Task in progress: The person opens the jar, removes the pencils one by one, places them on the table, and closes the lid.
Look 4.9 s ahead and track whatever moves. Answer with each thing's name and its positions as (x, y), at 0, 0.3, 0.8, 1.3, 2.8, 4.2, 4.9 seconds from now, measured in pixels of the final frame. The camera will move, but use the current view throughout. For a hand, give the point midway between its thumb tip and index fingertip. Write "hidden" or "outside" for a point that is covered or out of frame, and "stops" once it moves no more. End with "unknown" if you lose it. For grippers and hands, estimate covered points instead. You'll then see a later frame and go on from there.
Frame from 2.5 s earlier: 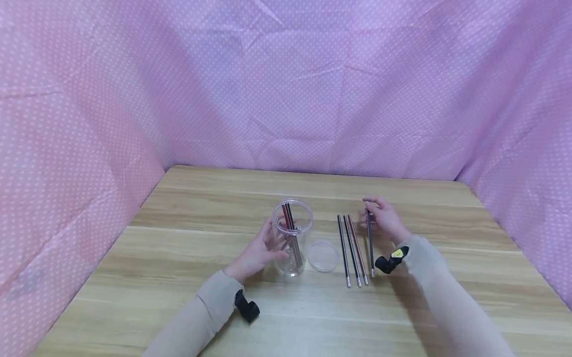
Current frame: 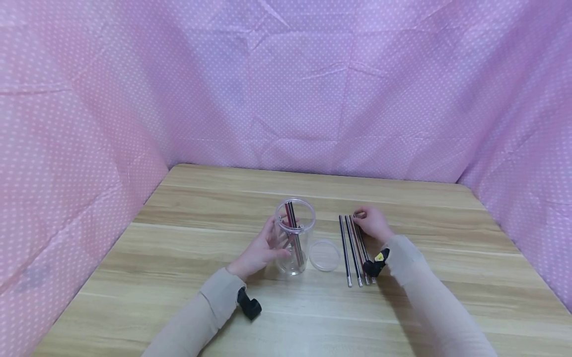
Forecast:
right hand: (353, 218) (354, 218) (358, 211) (346, 206) (313, 206) (303, 230) (302, 234)

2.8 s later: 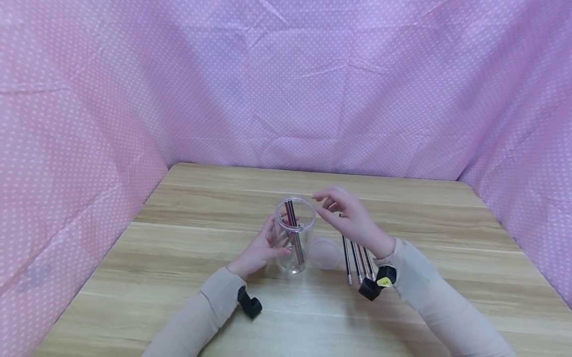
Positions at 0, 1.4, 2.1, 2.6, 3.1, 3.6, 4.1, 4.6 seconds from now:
right hand: (313, 205) (304, 229) (302, 234) (300, 235) (295, 221) (294, 214) (291, 215) (289, 216)

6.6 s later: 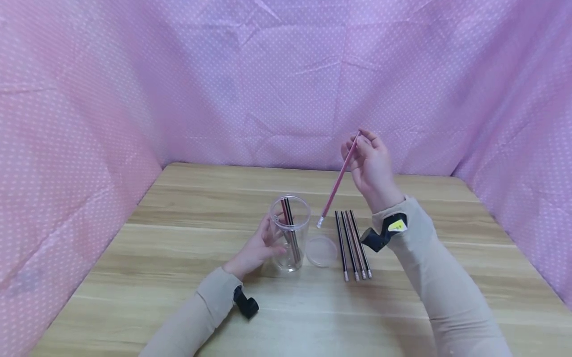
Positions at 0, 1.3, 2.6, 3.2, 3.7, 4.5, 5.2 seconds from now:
red striped pencil: (340, 179) (380, 243) (377, 239) (373, 239) (372, 241) stops
right hand: (356, 133) (364, 203) (365, 205) (361, 206) (357, 210) stops

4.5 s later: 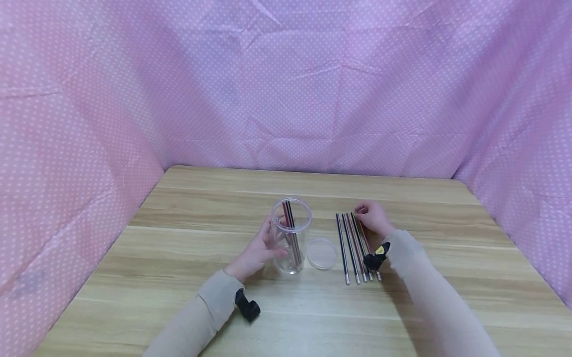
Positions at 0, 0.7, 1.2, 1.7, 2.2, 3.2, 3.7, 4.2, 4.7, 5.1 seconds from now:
red striped pencil: (367, 246) (369, 245) (357, 217) stops
right hand: (355, 215) (357, 214) (362, 204) (347, 205) (331, 203) (307, 202) (300, 200) (289, 207) (284, 209) (282, 210)

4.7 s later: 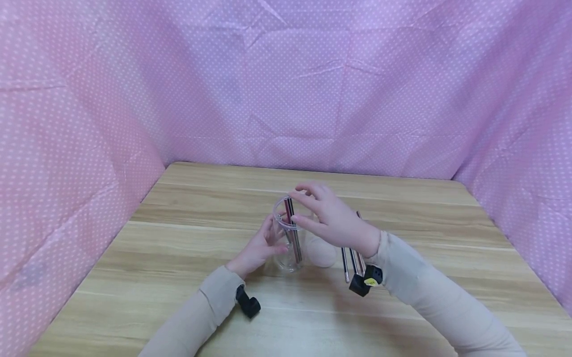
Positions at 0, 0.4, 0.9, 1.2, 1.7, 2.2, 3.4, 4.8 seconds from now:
black striped pencil: (296, 229) (296, 229) (297, 230) (299, 232) (300, 233) (298, 233) (296, 229) (316, 177)
right hand: (287, 208) (286, 209) (288, 212) (290, 213) (293, 213) (290, 217) (286, 204) (331, 132)

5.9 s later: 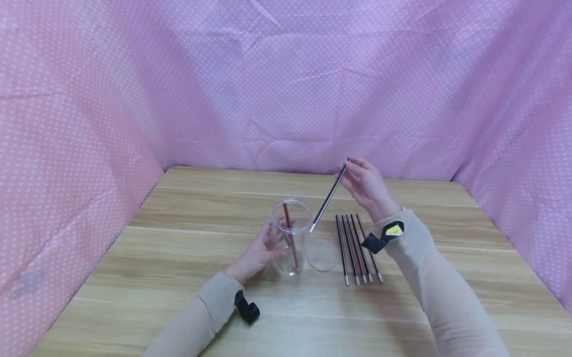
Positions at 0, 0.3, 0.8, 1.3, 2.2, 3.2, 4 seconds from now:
black striped pencil: (330, 195) (332, 210) (346, 227) (367, 240) (387, 247) (380, 248) (376, 248)
right hand: (346, 160) (346, 174) (352, 191) (362, 202) (373, 213) (364, 218) (362, 219)

